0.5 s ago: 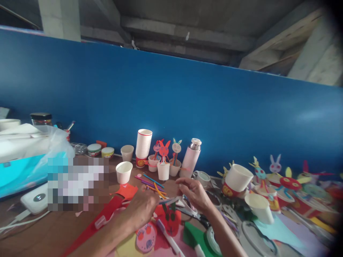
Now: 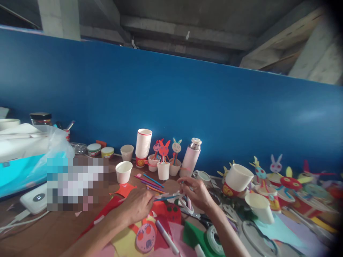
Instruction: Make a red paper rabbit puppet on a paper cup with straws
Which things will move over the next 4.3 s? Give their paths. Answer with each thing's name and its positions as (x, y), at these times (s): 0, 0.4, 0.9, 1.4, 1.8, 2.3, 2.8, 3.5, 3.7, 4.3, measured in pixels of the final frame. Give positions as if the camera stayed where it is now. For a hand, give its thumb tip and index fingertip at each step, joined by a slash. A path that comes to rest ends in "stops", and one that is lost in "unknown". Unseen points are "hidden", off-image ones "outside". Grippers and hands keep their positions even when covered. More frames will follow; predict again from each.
thin white tape roll: (186, 202) (185, 197) (181, 196) (171, 192) (173, 190) (170, 192) (175, 191) (192, 180) (195, 178) (177, 189)
blue straw: (165, 198) (163, 198) (163, 195) (163, 198) (160, 205) (160, 205) (160, 205) (173, 205) (179, 194) (163, 201)
left hand: (155, 195)/(153, 205) (155, 194)/(156, 202) (154, 193)/(155, 203) (153, 192)/(156, 198) (156, 192)/(157, 199) (159, 189)/(160, 195) (155, 185)/(155, 191) (155, 211)/(153, 220) (154, 215)/(151, 222) (167, 207)/(168, 201)
right hand: (183, 185)/(177, 183) (186, 181)/(181, 181) (188, 182)/(185, 184) (181, 190)/(182, 197) (178, 188)/(177, 193) (174, 189)/(170, 190) (181, 186)/(177, 187) (197, 172)/(193, 171) (200, 170)/(197, 168) (185, 178)/(181, 174)

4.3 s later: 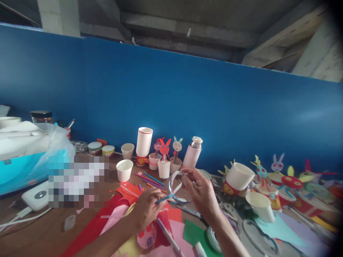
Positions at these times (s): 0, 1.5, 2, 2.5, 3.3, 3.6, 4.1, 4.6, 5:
thin white tape roll: (178, 187) (209, 178) (212, 176) (218, 175) (185, 179) (174, 186) (171, 189) (170, 191) (170, 196)
blue straw: (164, 199) (164, 194) (164, 194) (160, 207) (151, 240) stops
orange straw: hidden (163, 193) (163, 193) (164, 203) (167, 224) (164, 220) (165, 223) (163, 219) (163, 224)
left hand: (168, 205)/(169, 199) (163, 201)/(162, 213) (162, 202)/(161, 214) unknown
right hand: (186, 177)/(182, 173) (211, 167)/(208, 165) (214, 167)/(211, 165) (224, 163)/(221, 161) (191, 174)/(187, 171) (181, 183)/(175, 179) (176, 186)/(170, 182) (177, 189)/(170, 182) (175, 190)/(167, 187)

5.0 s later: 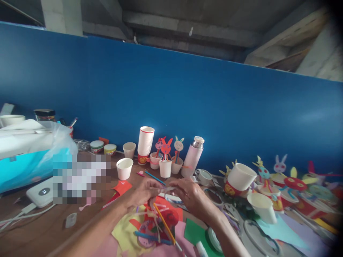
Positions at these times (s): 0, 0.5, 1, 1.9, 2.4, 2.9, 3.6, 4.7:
left hand: (165, 188)/(164, 193) (165, 192)/(160, 197) (165, 190)/(161, 194) (166, 191)/(168, 193) (165, 191)/(166, 196) (166, 189)/(162, 197) (168, 191)/(168, 197) (157, 201)/(169, 189)
right hand: (176, 189)/(168, 186) (177, 187)/(170, 187) (177, 186)/(170, 186) (176, 183)/(170, 183) (178, 182)/(173, 180) (178, 181)/(173, 180) (170, 192)/(165, 191) (170, 192)/(166, 191)

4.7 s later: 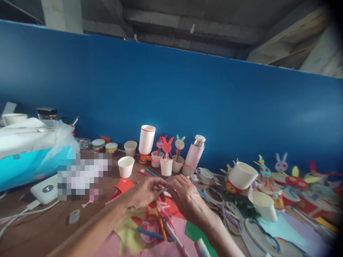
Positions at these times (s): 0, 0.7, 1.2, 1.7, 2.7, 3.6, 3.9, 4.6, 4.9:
orange straw: (161, 223) (160, 219) (153, 213) (152, 214) (152, 214) (152, 214) (153, 211) stops
round red paper cutout with green leaf: (168, 218) (169, 222) (162, 228) stops
left hand: (158, 199)/(170, 187) (164, 193)/(167, 189) (162, 182)/(166, 180) unknown
right hand: (171, 190)/(168, 189) (177, 187)/(173, 187) (178, 185)/(174, 186) (177, 183)/(173, 185) (176, 180)/(173, 183) (169, 192)/(164, 192) (174, 188)/(172, 188) (178, 185)/(176, 185) (179, 184)/(176, 185)

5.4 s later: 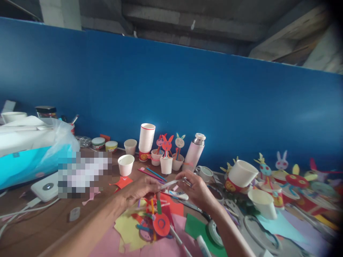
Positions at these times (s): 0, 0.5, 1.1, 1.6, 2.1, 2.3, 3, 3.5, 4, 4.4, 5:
thin white tape roll: (173, 189) (173, 189) (174, 189) (175, 190) (176, 190) (176, 189) (173, 191) (172, 191) (172, 190) (172, 189) (169, 183)
left hand: (164, 186)/(167, 192) (162, 185)/(161, 188) (162, 190)/(157, 194) (159, 197)/(156, 196) (164, 194)/(163, 198) (164, 193)/(164, 198) (163, 195)/(164, 200) (164, 195)/(162, 200) (165, 188)/(164, 194) (165, 188)/(164, 192) (162, 182)/(162, 187)
right hand: (180, 182)/(177, 181) (180, 181)/(178, 182) (179, 182)/(177, 182) (178, 183)/(176, 183) (179, 181)/(176, 181) (179, 180)/(176, 180) (175, 179)/(173, 180) (176, 178)/(174, 179) (175, 174)/(174, 178) (176, 174)/(176, 178) (179, 171)/(176, 167)

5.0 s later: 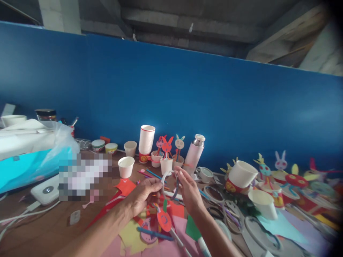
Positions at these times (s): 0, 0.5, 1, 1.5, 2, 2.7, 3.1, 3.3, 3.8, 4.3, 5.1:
thin white tape roll: (170, 185) (164, 178) (163, 176) (164, 176) (162, 177) (162, 178) (169, 177) (188, 168) (194, 184) (193, 187) (201, 177)
orange straw: (159, 213) (158, 211) (158, 211) (158, 211) (157, 207) (158, 210) (157, 210) (156, 211) (156, 208) (155, 205) (155, 204)
left hand: (163, 184)/(163, 189) (160, 178)/(159, 182) (160, 182)/(162, 179) (157, 177)/(160, 177) (161, 179)/(160, 184) (162, 183)/(162, 186) (164, 183)/(165, 179) (159, 177)/(159, 175) (154, 187)/(156, 186) (156, 191)/(156, 191) (145, 178)/(146, 178)
right hand: (180, 172)/(176, 169) (169, 181)/(167, 181) (165, 186)/(165, 191) (165, 186)/(166, 190) (163, 187)/(164, 191) (164, 186)/(163, 189) (174, 182)/(173, 185) (191, 175)/(190, 178) (200, 187)/(198, 191) (198, 191)/(196, 194) (205, 180)/(202, 183)

